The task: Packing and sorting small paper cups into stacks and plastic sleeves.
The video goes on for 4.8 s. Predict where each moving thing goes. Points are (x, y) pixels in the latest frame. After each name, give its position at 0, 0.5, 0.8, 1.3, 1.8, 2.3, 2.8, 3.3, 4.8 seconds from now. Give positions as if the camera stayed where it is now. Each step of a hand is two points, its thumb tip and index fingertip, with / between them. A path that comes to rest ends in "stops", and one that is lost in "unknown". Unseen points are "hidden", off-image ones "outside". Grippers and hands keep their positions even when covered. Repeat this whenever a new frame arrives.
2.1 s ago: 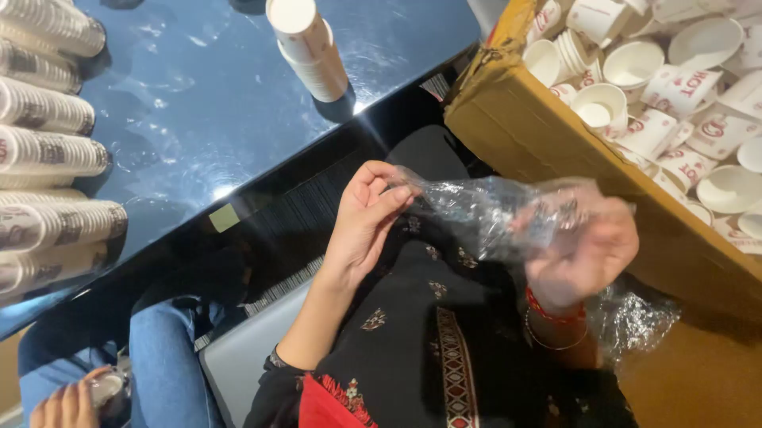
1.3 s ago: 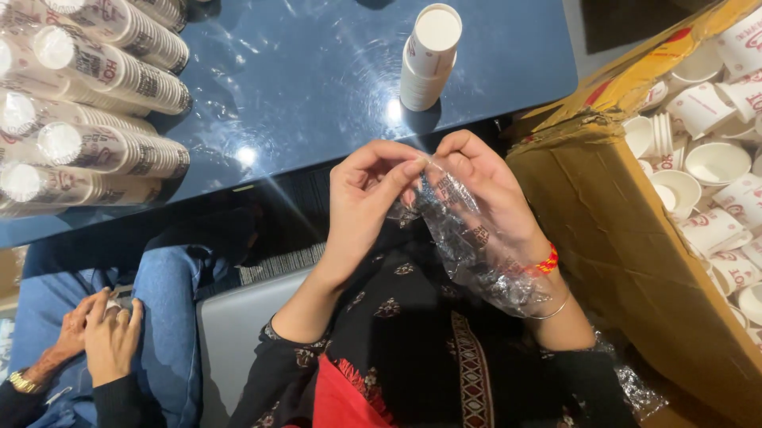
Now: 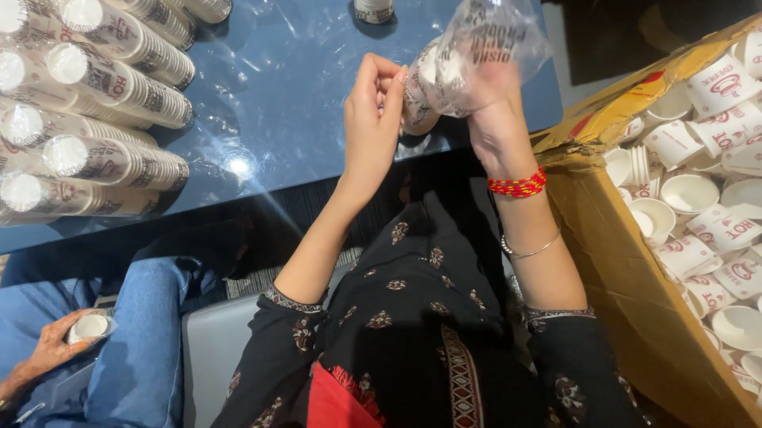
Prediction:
clear printed plastic sleeve: (467, 59) (461, 62) (439, 68) (444, 77) (453, 85) (434, 196) (411, 189) (445, 207) (438, 197)
tall stack of paper cups: (429, 86) (431, 92) (422, 93) (426, 99) (436, 100) (434, 196) (411, 189) (440, 216) (424, 210)
left hand: (403, 72)/(401, 80) (403, 83)/(403, 91) (395, 91)/(397, 84) (393, 107)/(398, 96) (402, 116)/(408, 103) (439, 180)/(445, 156) (435, 243)/(396, 152) (445, 252)/(442, 184) (441, 235)/(435, 188)
right hand: (458, 65)/(464, 43) (455, 77)/(449, 67) (458, 96)/(457, 78) (445, 117)/(448, 93) (446, 126)/(447, 114) (456, 191)/(444, 187) (429, 209)/(421, 195) (432, 245)/(450, 234) (485, 203)/(499, 203)

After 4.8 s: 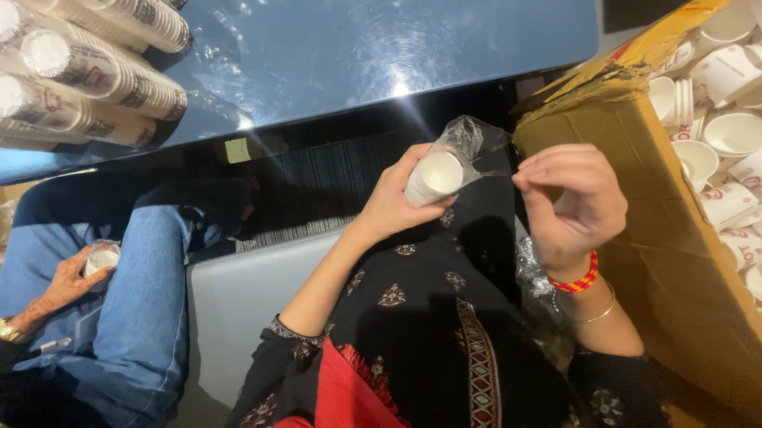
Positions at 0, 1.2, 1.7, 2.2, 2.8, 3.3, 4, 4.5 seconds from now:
clear printed plastic sleeve: (452, 164) (430, 191) (385, 130) (307, 21) outside hidden hidden hidden
tall stack of paper cups: (433, 177) (433, 192) (390, 132) (310, 20) outside hidden hidden hidden
left hand: (451, 206)/(447, 153) (409, 236)/(407, 164) (411, 128)/(408, 115) (343, 57)/(280, 17) outside outside (372, 52)/(370, 28) (393, 237)/(389, 229)
right hand: (507, 173)/(524, 172) (467, 183)/(461, 183) (434, 187)/(435, 155) (450, 198)/(457, 173) (450, 193)/(452, 172) (447, 195)/(446, 180) (448, 201)/(448, 191) (547, 264)/(554, 259)

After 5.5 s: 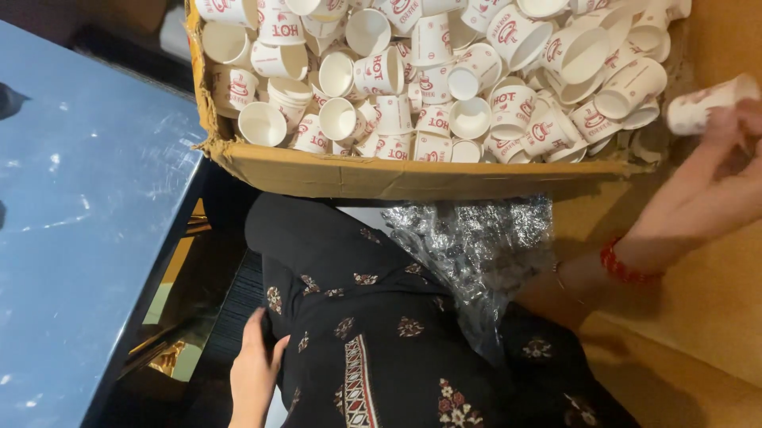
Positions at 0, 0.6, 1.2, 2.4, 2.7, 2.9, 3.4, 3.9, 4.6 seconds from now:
white paper cup with red print: (708, 107) (657, 95) (664, 85) (600, 64) (673, 3) hidden hidden hidden hidden
short stack of small paper cups: hidden hidden hidden hidden hidden outside outside (369, 275) (358, 267)
left hand: (288, 334)/(260, 310) (269, 302)/(261, 291) (305, 277)/(302, 265) (314, 280)/(312, 264) (312, 279)/(309, 264) (313, 278)/(311, 262) (320, 272)/(318, 260) (401, 305)/(348, 227) (388, 271)/(334, 217)
right hand: (708, 126)/(714, 120) (674, 112)/(666, 121) (676, 105)/(665, 110) (589, 87)/(609, 79) (638, 61)/(657, 41) (596, 31)/(598, 8) (586, 46)/(611, 8) (418, 302)/(412, 269) (427, 195)/(412, 162)

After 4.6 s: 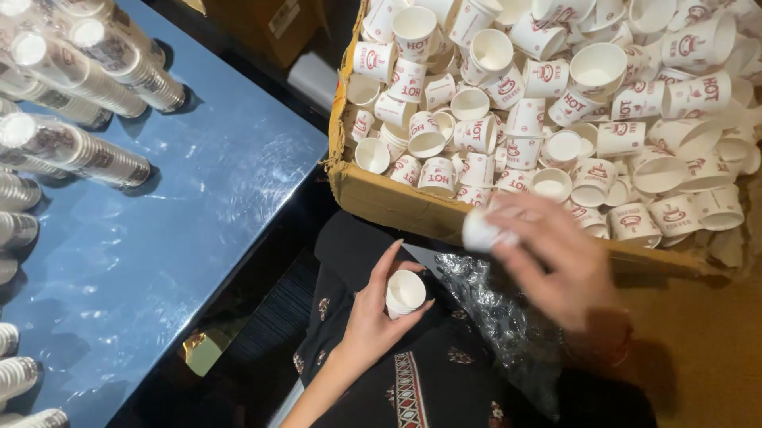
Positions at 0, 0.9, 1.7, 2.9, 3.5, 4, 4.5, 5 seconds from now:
short stack of small paper cups: (405, 292) (378, 297) (388, 312) (384, 291) (379, 267) (401, 263) (395, 276) (391, 265)
small white paper cup: hidden (424, 173) (389, 299) hidden hidden hidden hidden hidden
small white paper cup: hidden hidden hidden (624, 184) (383, 261) hidden hidden hidden
small white paper cup: hidden hidden hidden hidden hidden hidden (471, 209) (396, 258)
left hand: (429, 305)/(398, 242) (399, 300)/(385, 271) (418, 322)/(403, 277) (409, 300)/(389, 257) (407, 281)/(390, 254) (429, 277)/(405, 218) (422, 290)/(385, 221) (417, 282)/(403, 249)
right hand: (495, 243)/(490, 213) (420, 179)/(426, 157) (416, 319)/(401, 302) (589, 191)/(622, 157) (523, 185)/(534, 171) (572, 155)/(562, 131) (514, 216)/(518, 212) (433, 262)/(424, 243)

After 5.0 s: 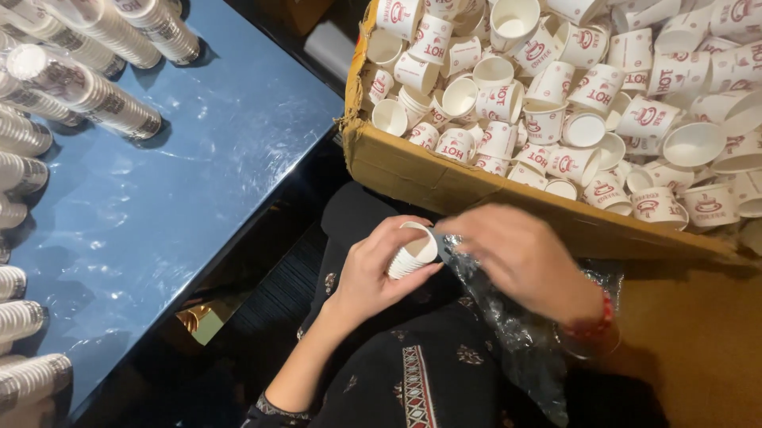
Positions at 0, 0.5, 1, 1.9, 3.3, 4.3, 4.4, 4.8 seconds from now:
short stack of small paper cups: (411, 250) (422, 263) (427, 253) (424, 252) (394, 248) (432, 251) (435, 257) (449, 268)
small white paper cup: (583, 128) (576, 129) (453, 229) hidden hidden hidden hidden hidden
small white paper cup: hidden hidden hidden hidden (485, 135) (463, 216) (467, 233) hidden
left hand: (436, 269)/(423, 234) (447, 276)/(435, 241) (454, 268)/(426, 189) (448, 267)/(432, 207) (419, 259)/(396, 215) (454, 266)/(441, 213) (459, 270)/(438, 222) (461, 287)/(444, 245)
right hand: (457, 248)/(449, 228) (560, 141)/(592, 126) (450, 255)/(434, 220) (494, 161)/(489, 146) (473, 155)/(499, 141) (446, 201)/(450, 161) (449, 222)/(431, 177) (425, 274)/(381, 226)

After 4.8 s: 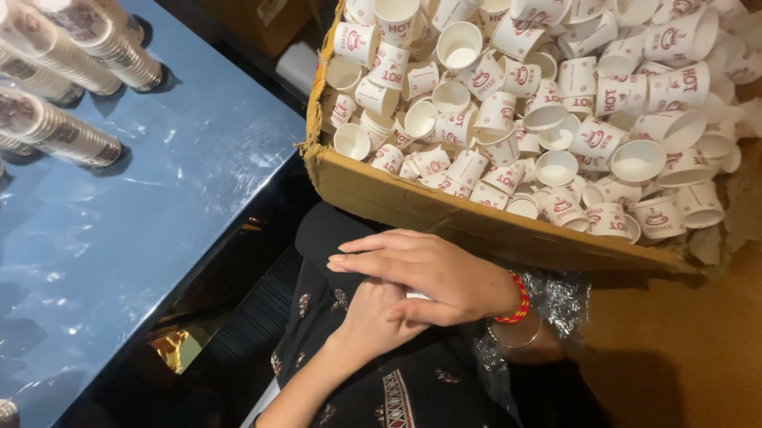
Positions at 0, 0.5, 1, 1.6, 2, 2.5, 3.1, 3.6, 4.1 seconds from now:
short stack of small paper cups: (417, 294) (418, 288) (398, 282) (399, 276) (397, 275) (392, 274) (370, 286) (366, 285) (376, 274)
small white paper cup: hidden (442, 154) (410, 262) hidden hidden hidden hidden hidden hidden
white paper cup with red logo: hidden hidden hidden hidden (441, 173) (460, 174) (408, 256) (403, 253) (418, 267)
left hand: (432, 309)/(414, 267) (438, 306)/(427, 259) (421, 292)/(400, 230) (420, 289)/(404, 236) (417, 290)/(400, 234) (414, 289)/(396, 231) (400, 299)/(378, 257) (396, 297)/(374, 247) (393, 296)/(388, 262)
right hand: (388, 305)/(342, 258) (440, 163)/(435, 131) (428, 261)/(404, 233) (446, 175)/(442, 167) (440, 184)/(447, 150) (440, 198)/(452, 145) (405, 298)/(404, 228) (406, 274)/(416, 217) (409, 294)/(428, 241)

